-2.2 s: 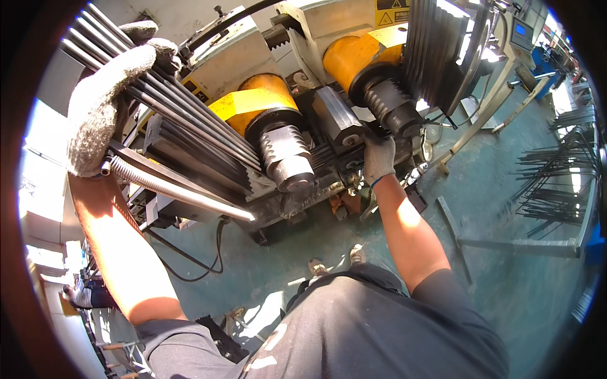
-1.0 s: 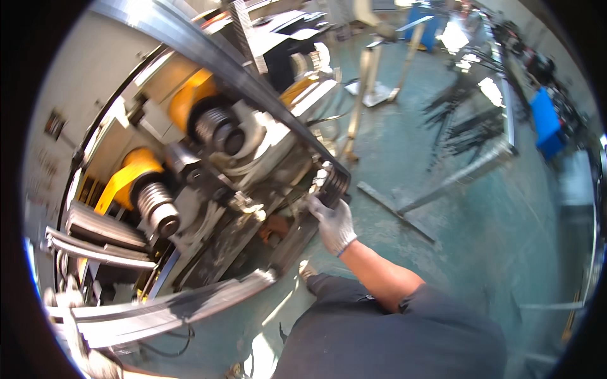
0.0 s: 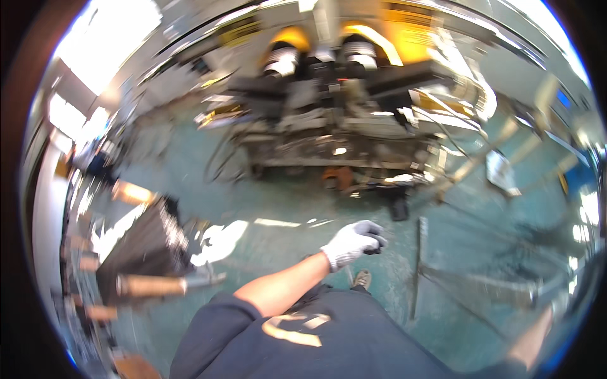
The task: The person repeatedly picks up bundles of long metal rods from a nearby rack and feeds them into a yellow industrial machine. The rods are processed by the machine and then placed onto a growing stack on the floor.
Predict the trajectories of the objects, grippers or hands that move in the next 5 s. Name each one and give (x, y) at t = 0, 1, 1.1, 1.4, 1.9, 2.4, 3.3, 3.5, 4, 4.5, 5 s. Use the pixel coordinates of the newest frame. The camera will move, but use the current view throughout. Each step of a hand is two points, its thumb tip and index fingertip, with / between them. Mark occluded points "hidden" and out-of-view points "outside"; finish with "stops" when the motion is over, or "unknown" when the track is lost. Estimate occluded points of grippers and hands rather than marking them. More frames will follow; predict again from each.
bundle of dark metal rods: hidden hidden hidden hidden (140, 260) (136, 260) (131, 263) (140, 264) (164, 248) (187, 180) (231, 120)
left hand: (375, 244)/(382, 232) (123, 281)/(119, 279) (126, 282)/(120, 279) (125, 280)/(120, 277) (127, 284)/(121, 279) (132, 286)/(125, 283) (155, 267)/(157, 266) (147, 261)/(151, 258) (143, 248)/(142, 247) (128, 177)/(129, 178) (148, 124)/(152, 121)
right hand: (559, 276)/(564, 278) (233, 219)/(235, 210) (196, 231)/(195, 222) (168, 241)/(164, 232) (172, 239)/(173, 238) (168, 240)/(170, 238) (160, 242)/(168, 235) (191, 231)/(197, 220) (225, 229)/(227, 226) (298, 177)/(298, 161) (335, 117)/(339, 117)

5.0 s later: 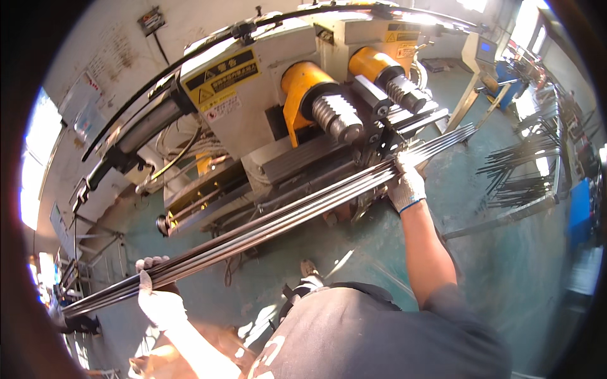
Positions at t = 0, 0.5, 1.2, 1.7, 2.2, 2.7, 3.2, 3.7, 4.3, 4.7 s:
bundle of dark metal rods: (308, 208) (324, 159) (362, 137) (320, 167) (311, 157) (275, 180) (312, 162) (353, 180) (334, 198) (328, 173)
left hand: (142, 272)/(143, 263) (193, 210)/(198, 201) (203, 197)/(211, 192) (199, 200)/(208, 195) (194, 207)/(200, 199) (123, 259)/(122, 255) (120, 262)/(123, 254) (152, 276)/(157, 262) (235, 241)/(238, 236) (229, 226)/(234, 217)
right hand: (399, 155)/(400, 153) (388, 118)/(379, 118) (385, 121)/(378, 130) (404, 164)/(393, 168) (387, 197)/(384, 201) (372, 249)/(375, 255) (364, 251)/(368, 257) (357, 230)/(362, 232) (374, 206)/(373, 208) (377, 185)/(378, 186)

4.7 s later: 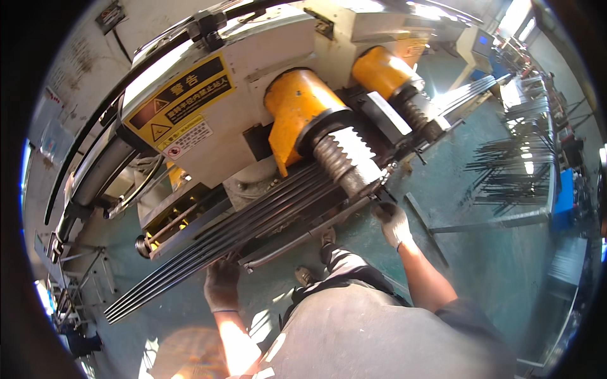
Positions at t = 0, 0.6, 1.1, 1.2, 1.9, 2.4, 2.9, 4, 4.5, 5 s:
bundle of dark metal rods: (318, 188) (359, 152) (345, 153) (340, 154) (332, 154) (329, 153) (330, 153) (331, 163) (321, 170) (322, 168)
left hand: (216, 267)/(219, 255) (156, 282)/(158, 256) (66, 233)/(72, 212) (61, 188)/(70, 170) outside outside outside (289, 11)/(281, 1) (353, 3)/outside (354, 6)/outside
right hand: (376, 208)/(375, 206) (406, 135)/(393, 134) (395, 128)/(389, 125) (392, 121)/(387, 118) (391, 124)/(386, 117) (384, 129)/(384, 115) (387, 127)/(386, 115) (376, 139)/(375, 129) (373, 141)/(368, 137) (376, 136)/(372, 135)

